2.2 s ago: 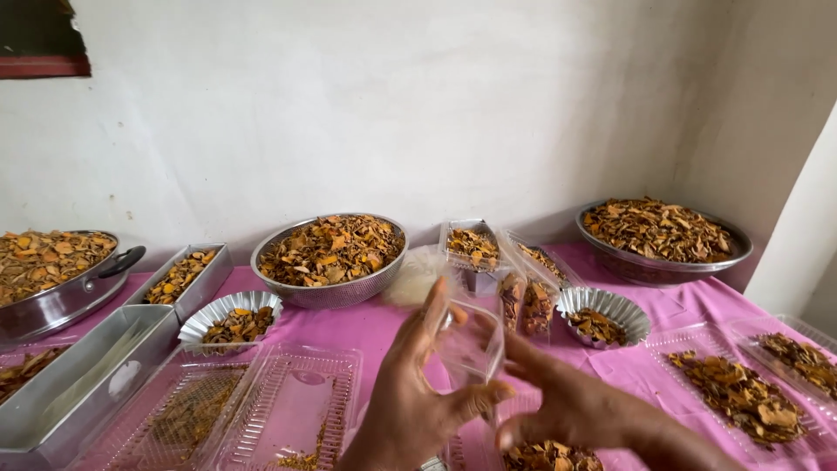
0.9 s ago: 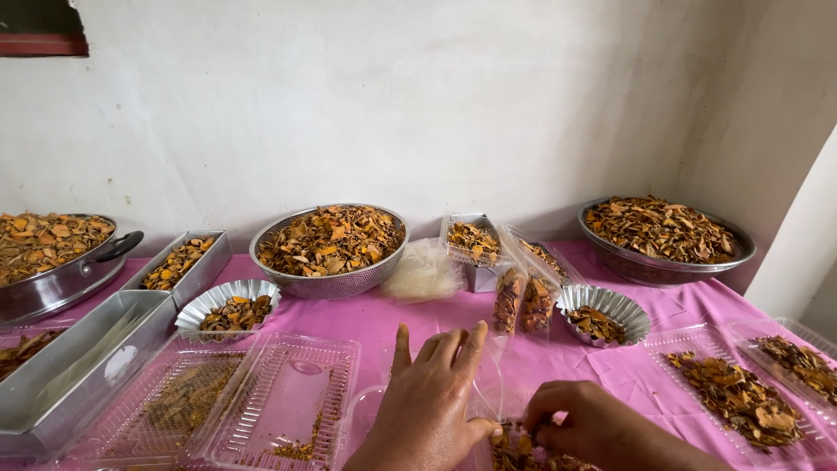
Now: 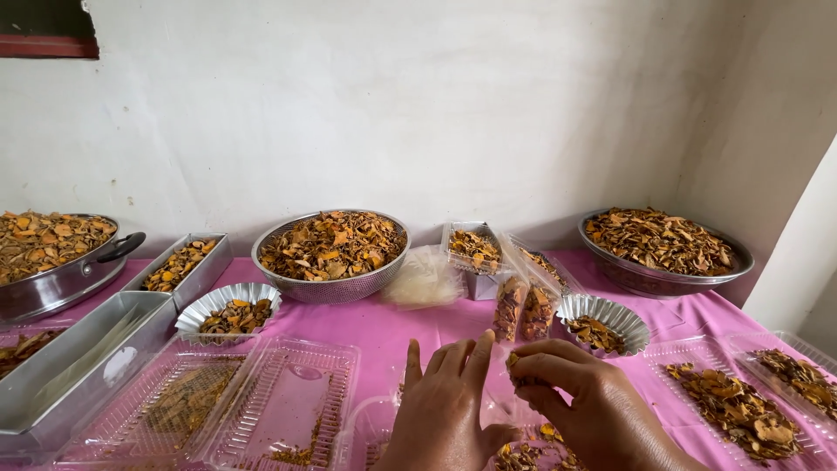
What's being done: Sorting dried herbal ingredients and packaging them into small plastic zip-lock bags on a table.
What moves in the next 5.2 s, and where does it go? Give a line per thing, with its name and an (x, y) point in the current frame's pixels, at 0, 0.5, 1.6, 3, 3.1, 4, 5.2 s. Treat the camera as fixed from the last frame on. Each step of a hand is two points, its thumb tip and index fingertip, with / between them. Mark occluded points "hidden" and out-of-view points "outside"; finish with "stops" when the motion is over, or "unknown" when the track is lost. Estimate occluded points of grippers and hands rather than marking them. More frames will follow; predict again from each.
small clear zip-lock bag: (500, 390) (499, 385) (447, 345) (501, 404) (505, 403) (502, 383) (451, 364)
bunch of dried orange-brown herb slices: (521, 369) (515, 359) (459, 392) hidden hidden hidden (450, 403)
left hand: (521, 436)/(488, 334) (512, 431)/(483, 329) (471, 348)/(419, 282) (509, 448)/(498, 348) (516, 449)/(498, 349) (533, 421)/(490, 328) (480, 365)/(440, 296)
right hand: (520, 384)/(508, 376) (530, 385)/(507, 364) (548, 467)/(515, 418) (542, 406)/(523, 383) (532, 398)/(519, 378) (528, 355)/(510, 343) outside

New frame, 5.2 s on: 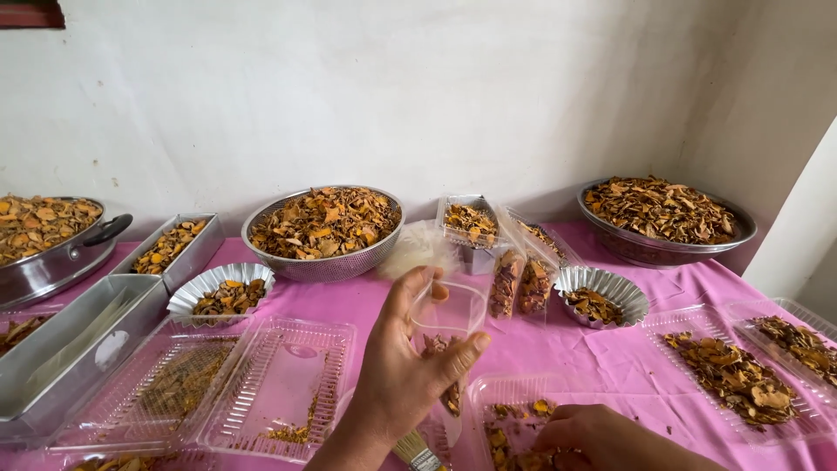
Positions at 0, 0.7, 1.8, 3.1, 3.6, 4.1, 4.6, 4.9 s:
small clear zip-lock bag: (449, 340) (476, 360) (500, 370) (476, 361) (480, 358) (488, 366) (496, 367) (486, 360)
left hand: (478, 340)/(436, 271) (501, 395)/(468, 297) (519, 409)/(494, 320) (504, 394)/(473, 294) (503, 393)/(471, 299) (522, 399)/(485, 312) (524, 397)/(490, 318) (524, 387)/(482, 306)
right hand: outside/(514, 460) (548, 415)/(530, 401) (518, 365)/(511, 337) outside/(472, 465) (546, 418)/(530, 413) (498, 344)/(488, 337) (517, 337)/(498, 347) (504, 316)/(490, 303)

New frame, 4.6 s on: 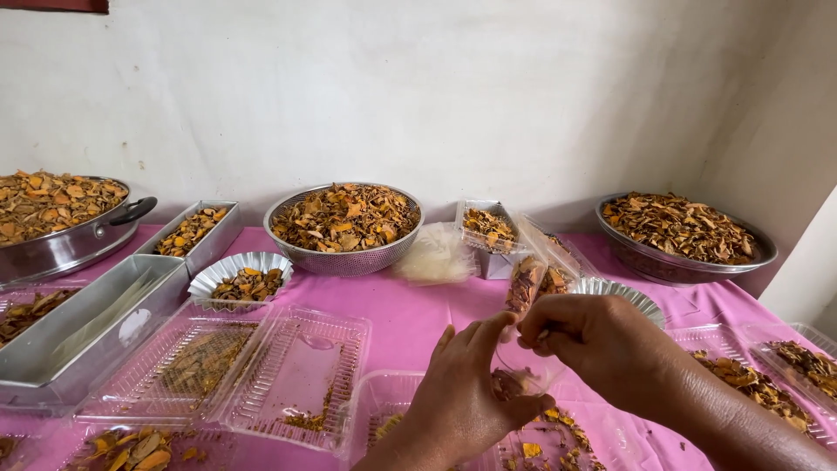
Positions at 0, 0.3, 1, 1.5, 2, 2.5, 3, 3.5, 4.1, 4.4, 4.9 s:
small clear zip-lock bag: (521, 370) (512, 363) (490, 346) (490, 343) (489, 344) (491, 343) (496, 345) (494, 345) (500, 358) (508, 368) (517, 371)
bunch of dried orange-brown herb slices: hidden hidden (489, 355) (488, 352) (488, 352) (488, 350) (493, 354) (491, 353) (493, 363) (495, 371) (506, 384)
left hand: (548, 402)/(516, 321) (551, 391)/(508, 309) (527, 355)/(474, 277) (524, 358)/(473, 280) (525, 359)/(473, 279) (527, 360)/(476, 277) (531, 366)/(481, 281) (532, 368)/(484, 282) (523, 387)/(496, 299) (526, 402)/(502, 312) (542, 403)/(512, 320)
right hand: (543, 342)/(525, 350) (536, 319)/(522, 306) (567, 468)/(513, 404) (568, 456)/(504, 412) (566, 458)/(512, 425) (531, 445)/(513, 440) (595, 469)/(527, 435) outside/(485, 453) (548, 452)/(532, 453) (584, 383)/(566, 374) (535, 357)/(522, 335)

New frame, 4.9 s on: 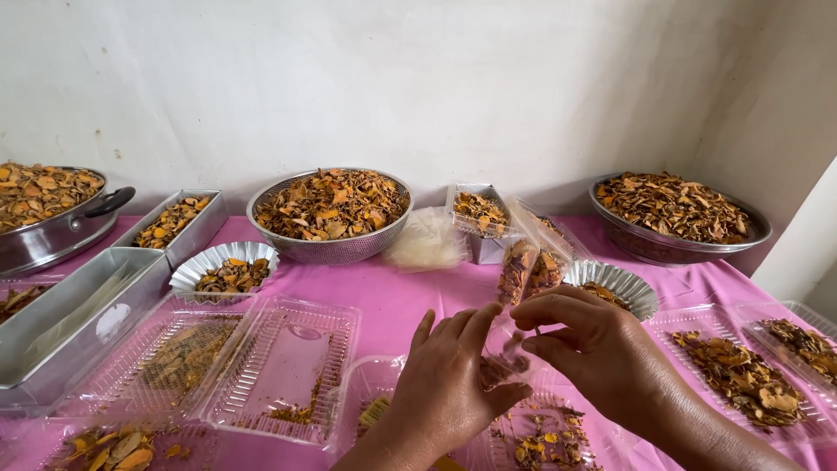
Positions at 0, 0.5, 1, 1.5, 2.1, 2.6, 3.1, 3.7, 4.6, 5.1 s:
small clear zip-lock bag: (506, 358) (504, 353) (458, 335) (470, 337) (469, 334) (473, 330) (497, 345) (494, 347) (479, 331) (479, 332)
bunch of dried orange-brown herb slices: (494, 372) (501, 362) (463, 359) (463, 350) (462, 344) (462, 340) (481, 358) (486, 356) (473, 342) (474, 342)
left hand: (531, 390)/(500, 307) (539, 381)/(496, 302) (470, 308)/(450, 271) (503, 341)/(460, 269) (503, 341)/(462, 268) (509, 351)/(463, 272) (527, 382)/(494, 297) (526, 375)/(482, 293) (512, 355)/(463, 275) (514, 356)/(466, 279)
right hand: (523, 344)/(511, 322) (545, 320)/(518, 323) outside/(538, 426) (531, 455)/(515, 448) (527, 440)/(516, 422) outside (562, 323)/(548, 306) (512, 309)/(491, 296) outside outside

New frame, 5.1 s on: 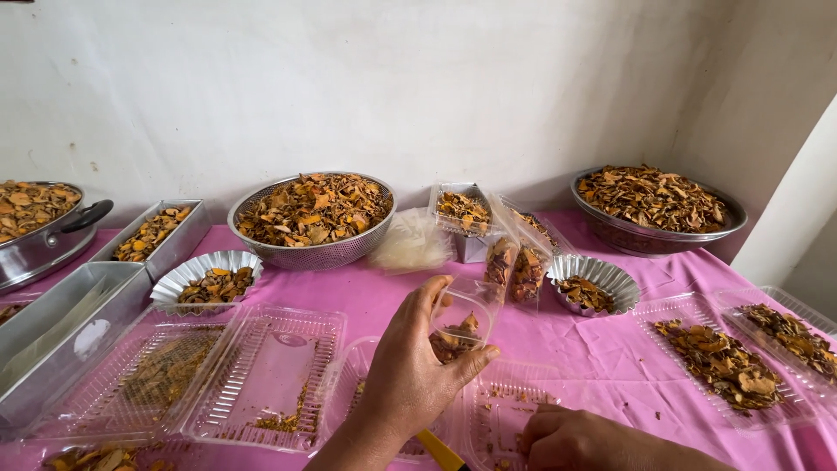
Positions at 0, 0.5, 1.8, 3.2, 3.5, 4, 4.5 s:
small clear zip-lock bag: (459, 330) (470, 342) (431, 327) (452, 332) stops
bunch of dried orange-brown herb slices: (454, 340) (463, 350) (434, 344) (447, 339) stops
left hand: (494, 353)/(444, 278) (504, 369)/(459, 292) (458, 313)/(414, 262) (486, 347)/(437, 274) (488, 351)/(439, 277) stops
right hand: outside (560, 336)/(553, 331) (531, 469)/(489, 457) (587, 461)/(607, 466) outside/(579, 458) outside/(541, 465) outside

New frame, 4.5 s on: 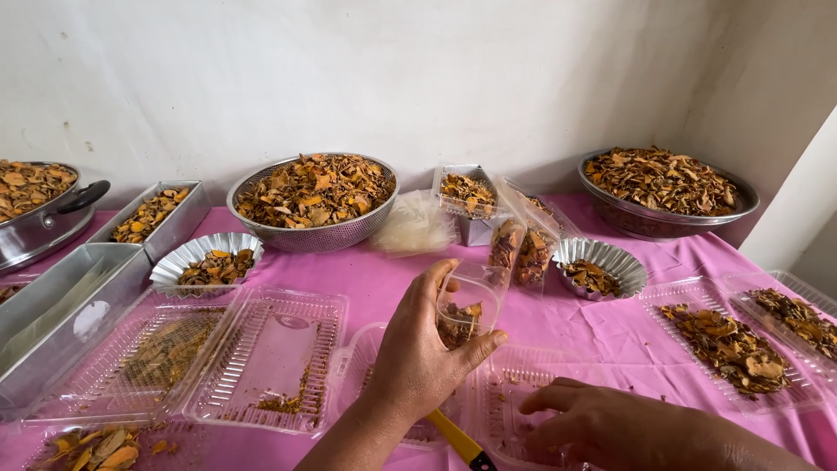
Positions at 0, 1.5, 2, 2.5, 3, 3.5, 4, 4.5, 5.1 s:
small clear zip-lock bag: (463, 319) (468, 318) (469, 323) (470, 321) (472, 322) (458, 317) (462, 320) (447, 322) (477, 305)
bunch of dried orange-brown herb slices: (458, 326) (462, 326) (465, 329) (466, 329) (466, 332) (456, 324) (462, 338) (447, 330) (479, 314)
left hand: (500, 339)/(450, 264) (507, 343)/(455, 268) (507, 345)/(458, 269) (507, 344)/(459, 270) (509, 344)/(460, 274) (502, 331)/(445, 262) (461, 292)/(453, 283) (409, 268)/(416, 259) (448, 300)/(465, 289)
right hand: (546, 466)/(533, 463) (498, 275)/(479, 257) (595, 432)/(572, 425) (586, 432)/(581, 437) (534, 286)/(531, 282) (478, 318)/(461, 266) (504, 271)/(500, 278) (487, 298)/(486, 209) (506, 260)/(474, 258)

